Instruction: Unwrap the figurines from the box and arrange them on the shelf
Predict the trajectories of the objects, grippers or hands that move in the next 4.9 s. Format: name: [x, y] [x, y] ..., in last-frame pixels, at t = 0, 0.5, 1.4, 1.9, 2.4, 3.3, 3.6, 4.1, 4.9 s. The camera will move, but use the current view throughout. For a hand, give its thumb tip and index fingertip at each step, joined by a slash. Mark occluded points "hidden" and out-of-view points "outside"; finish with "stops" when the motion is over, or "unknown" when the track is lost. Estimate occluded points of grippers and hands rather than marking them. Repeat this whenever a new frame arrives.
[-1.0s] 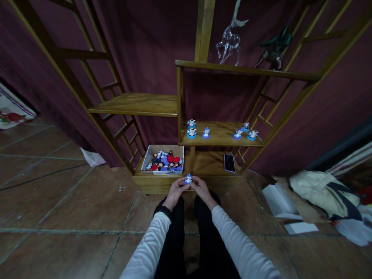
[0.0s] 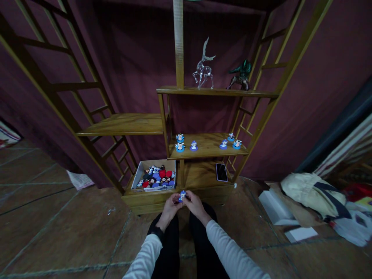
purple and white figurine: [182, 196] [183, 195] [182, 194] [182, 194] [182, 193] [184, 189] [184, 188] [183, 184] [185, 182]
left hand: [186, 204]/[182, 197] [186, 203]/[183, 198] [185, 201]/[183, 196] [185, 201]/[183, 196] [186, 202]/[183, 196] [187, 196]/[183, 187] [187, 195]/[182, 185] [185, 194]/[182, 184] [180, 183]/[184, 182]
right hand: [183, 199]/[182, 195] [184, 198]/[183, 192] [184, 196]/[183, 192] [185, 194]/[183, 188] [185, 195]/[184, 189] [188, 190]/[187, 184] [187, 188]/[186, 182] [186, 185]/[184, 178] [191, 181]/[187, 177]

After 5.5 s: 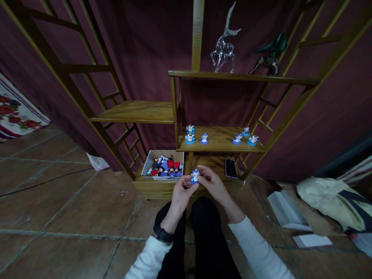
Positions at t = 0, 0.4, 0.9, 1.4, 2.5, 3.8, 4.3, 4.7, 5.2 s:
purple and white figurine: [195, 177] [198, 170] [205, 142] [205, 123] [202, 128] stops
left hand: [199, 186]/[194, 179] [202, 179]/[196, 171] [208, 150]/[201, 142] [195, 175]/[194, 172] [187, 185]/[187, 185] [190, 187]/[189, 187] [190, 188]/[190, 188] stops
right hand: [199, 178]/[198, 167] [199, 172]/[195, 163] [206, 144]/[202, 136] [204, 124]/[203, 119] [201, 130]/[200, 125] [200, 134]/[201, 125] stops

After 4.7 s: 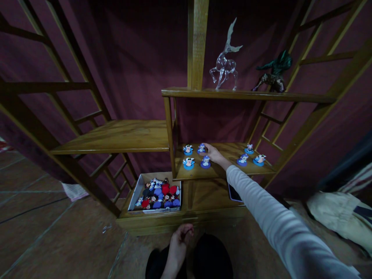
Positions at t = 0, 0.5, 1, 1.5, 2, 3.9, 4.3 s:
left hand: [194, 232]/[192, 228] [194, 233]/[193, 229] [194, 232]/[193, 229] [189, 232]/[190, 229] [152, 210]/[152, 210] [153, 194]/[151, 189] [172, 196]/[173, 182]
right hand: [200, 154]/[200, 146] [200, 154]/[200, 146] [201, 154]/[200, 147] [214, 150]/[214, 140] [185, 224]/[176, 223] [168, 196]/[164, 195] [169, 194]/[170, 190]

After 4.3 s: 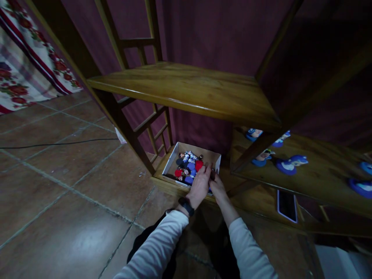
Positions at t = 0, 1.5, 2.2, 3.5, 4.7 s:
left hand: [210, 179]/[214, 164] [187, 172]/[187, 170] [191, 172]/[193, 170] [197, 174]/[196, 172] [207, 177]/[206, 166]
right hand: [206, 175]/[207, 170] [211, 172]/[211, 171] [211, 175]/[211, 170] [211, 171]/[211, 171] [213, 170]/[212, 170]

